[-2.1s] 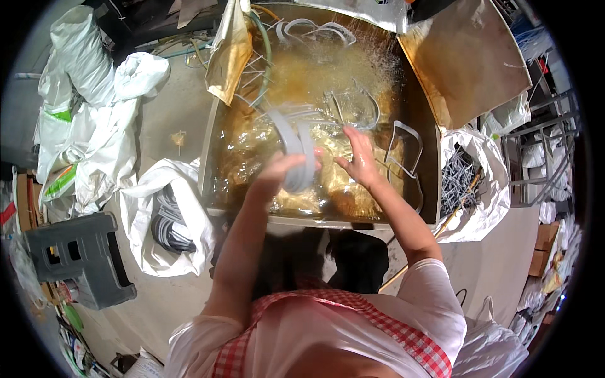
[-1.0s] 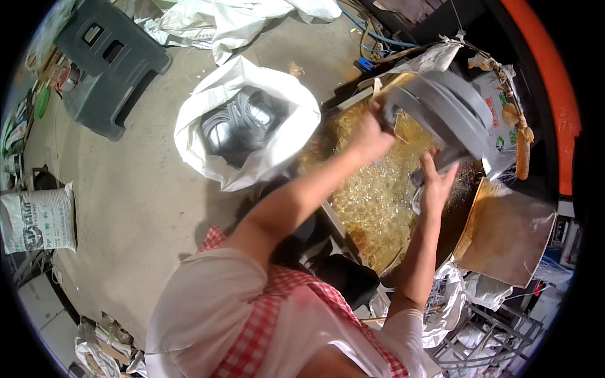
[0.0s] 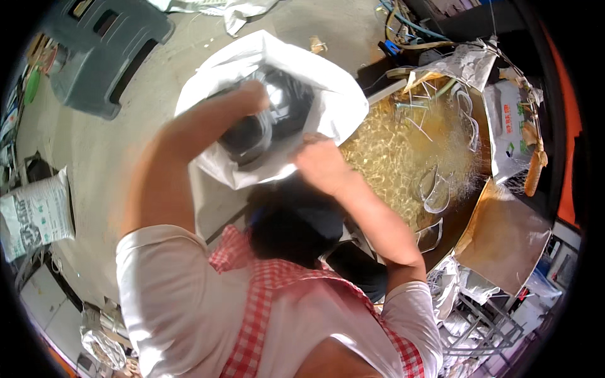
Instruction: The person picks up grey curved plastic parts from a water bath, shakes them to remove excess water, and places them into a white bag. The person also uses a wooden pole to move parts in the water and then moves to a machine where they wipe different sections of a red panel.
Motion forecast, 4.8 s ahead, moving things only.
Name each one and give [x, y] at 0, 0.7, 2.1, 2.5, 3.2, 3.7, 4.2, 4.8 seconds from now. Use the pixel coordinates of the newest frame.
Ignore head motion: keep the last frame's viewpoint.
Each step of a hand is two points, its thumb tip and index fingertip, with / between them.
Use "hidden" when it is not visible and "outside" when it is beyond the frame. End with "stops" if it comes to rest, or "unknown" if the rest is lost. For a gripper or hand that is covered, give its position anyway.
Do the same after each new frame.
wooden pole: hidden [391, 302] [398, 358] [379, 375] [481, 242] [498, 194] [495, 180] [507, 223]
white bag of stacked curved parts: [269, 109] [253, 118] [258, 118] stops
left hand: [258, 104]/[252, 104] [247, 112]/[255, 90] [387, 220]/[393, 213] [375, 232]/[382, 223] [378, 230]/[383, 222] [392, 213]/[397, 201] [390, 217]/[393, 207] [386, 217]/[388, 208]
right hand: [305, 163]/[300, 159] [387, 299]/[396, 305] [389, 370]/[388, 369] outside [450, 319]/[448, 316] [493, 257]/[493, 254] [496, 225]/[501, 218] [510, 262]/[517, 247]

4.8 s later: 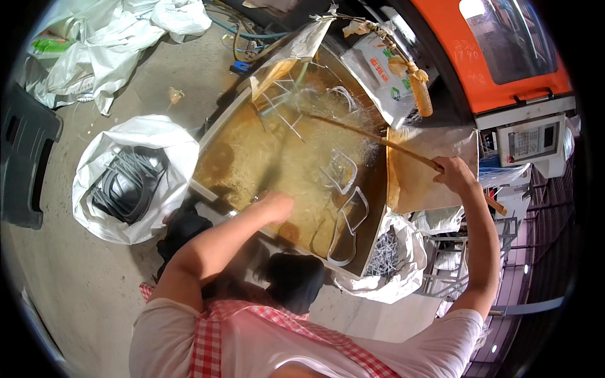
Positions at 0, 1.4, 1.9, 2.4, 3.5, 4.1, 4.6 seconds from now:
wooden pole: [402, 149] [390, 190] [367, 151] [380, 205] [382, 323] [374, 267] [374, 267]
small stack of grey curved plastic parts: hidden [257, 162] [257, 162] [257, 162] [257, 162] [257, 162] [268, 172]
left hand: [284, 215]/[283, 207] [283, 222]/[285, 213] [289, 216]/[290, 206] [286, 223]/[289, 212] [277, 221]/[281, 209] [287, 206]/[285, 193] [279, 194]/[280, 179]
right hand: [437, 181]/[436, 164] [402, 282]/[407, 265] [379, 203]/[379, 190] [398, 283]/[400, 269] outside [313, 228]/[314, 217] [267, 208]/[265, 202]

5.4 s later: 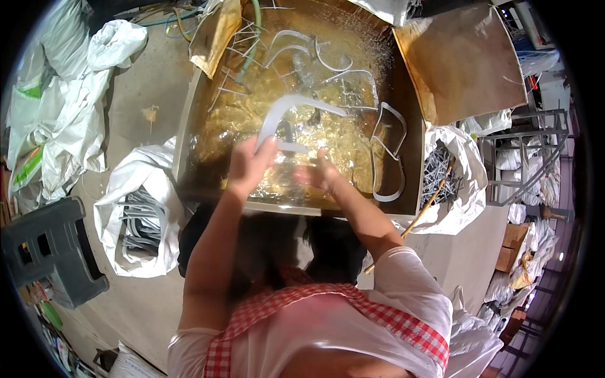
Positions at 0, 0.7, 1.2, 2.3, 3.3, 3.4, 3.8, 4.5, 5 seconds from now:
small stack of grey curved plastic parts: [279, 109] [225, 153] [259, 128] [297, 119] [115, 220] [121, 220] [146, 195] [142, 228] hidden
white bag of stacked curved parts: [140, 212] [140, 212] [140, 212] [140, 212] [140, 212] [143, 219] [128, 228] [134, 236] [202, 283]
left hand: [271, 139]/[273, 151] [275, 150]/[267, 150] [270, 134]/[270, 132] [291, 154]/[281, 129] [118, 253]/[109, 260] [124, 254]/[124, 253] [116, 259]/[115, 255] [141, 262]/[122, 252] [270, 223]/[273, 196]
right hand: [320, 147]/[302, 163] [397, 126]/[393, 125] [282, 185]/[277, 170] [324, 115]/[316, 95] [148, 206]/[130, 190] [152, 207]/[133, 196] [152, 217]/[142, 200] [325, 192]/[327, 181] [383, 245]/[402, 240]

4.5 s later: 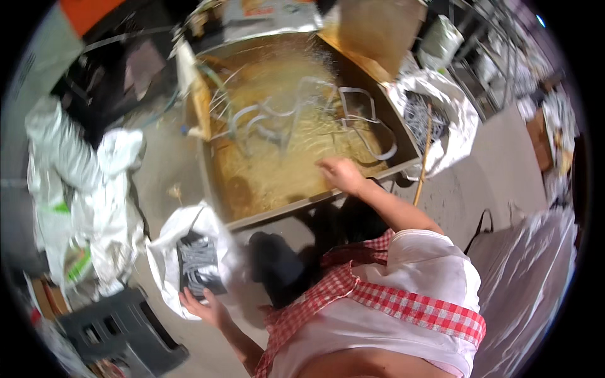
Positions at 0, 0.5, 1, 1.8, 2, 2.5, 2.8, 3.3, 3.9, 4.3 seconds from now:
white bag of stacked curved parts: [192, 262] [247, 253] hidden hidden hidden hidden hidden hidden hidden hidden
left hand: [205, 291]/[186, 289] [284, 201]/[275, 179] [314, 147]/[315, 132] [386, 111]/[385, 98] [390, 134]/[389, 122] [471, 164]/[466, 153] [456, 175]/[446, 160] [444, 200]/[432, 191] [502, 156]/[495, 153] [529, 111]/[525, 114]
right hand: [322, 171]/[321, 164] [408, 199]/[422, 185] [399, 214]/[420, 206] [456, 299]/[452, 299] [432, 326]/[428, 326] [426, 339]/[423, 338] [460, 327]/[457, 327] [501, 290]/[499, 289] [522, 205]/[516, 203] [532, 143]/[529, 146]

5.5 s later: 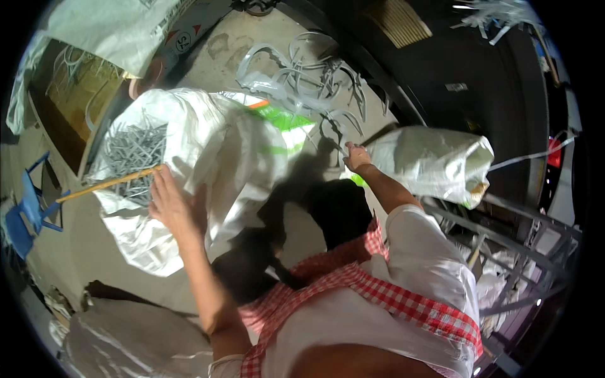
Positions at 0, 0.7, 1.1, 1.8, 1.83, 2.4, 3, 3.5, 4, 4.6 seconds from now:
white bag of grey plastic scraps: [194, 175] [194, 175] [194, 175] [190, 166] [190, 164] [184, 192] [202, 172] [194, 174] [187, 180] [183, 183]
ragged grey plastic moulding: [288, 94] [315, 79] [376, 28] [65, 107] [60, 115] [138, 182] [145, 160] [145, 160] [145, 160] [154, 173]
grey U-shaped plastic part: hidden hidden hidden [257, 27] [257, 27] [257, 27] [257, 27] [255, 24] [208, 45] [162, 92]
left hand: [199, 190]/[163, 170] [222, 202]/[213, 190] [174, 211]/[148, 206] [133, 240]/[131, 237] [137, 238]/[135, 233] [158, 276]/[136, 262] [151, 250]/[136, 242] [162, 269]/[146, 268] [140, 285]/[130, 284] [144, 252]/[140, 243]
right hand: [347, 159]/[350, 145] [360, 93]/[360, 89] [410, 22]/[405, 16] unknown

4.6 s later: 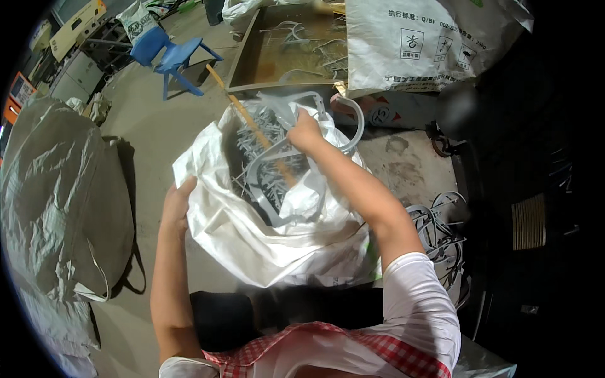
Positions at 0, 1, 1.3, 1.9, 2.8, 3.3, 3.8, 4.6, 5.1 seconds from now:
white bag of grey plastic scraps: [276, 194] [295, 219] [301, 216] [298, 216] [292, 207] [297, 211] [297, 212] [308, 210] [307, 218]
grey U-shaped plastic part: [340, 123] [269, 158] [269, 158] [269, 158] hidden hidden hidden hidden hidden
bunch of grey curved plastic scraps: [414, 235] [414, 235] [411, 227] [412, 227] [249, 174] [278, 189] [278, 189] hidden hidden
bunch of grey curved plastic scraps: hidden hidden hidden hidden [407, 241] [413, 223] [421, 250] [253, 170] [273, 176]
left hand: [195, 178]/[201, 173] [231, 186]/[230, 168] [230, 176]/[229, 161] [229, 174]/[228, 160] [186, 171]/[189, 157] [208, 169]/[209, 156] [214, 170]/[214, 156] [227, 162]/[229, 149] [242, 165]/[233, 148]
right hand: [290, 129]/[298, 106] [326, 191]/[318, 176] [414, 250]/[426, 237] [414, 255]/[417, 242] [240, 223]/[235, 213] [390, 219]/[412, 211] [421, 260]/[421, 252] [252, 232]/[250, 218] [425, 224]/[443, 213]

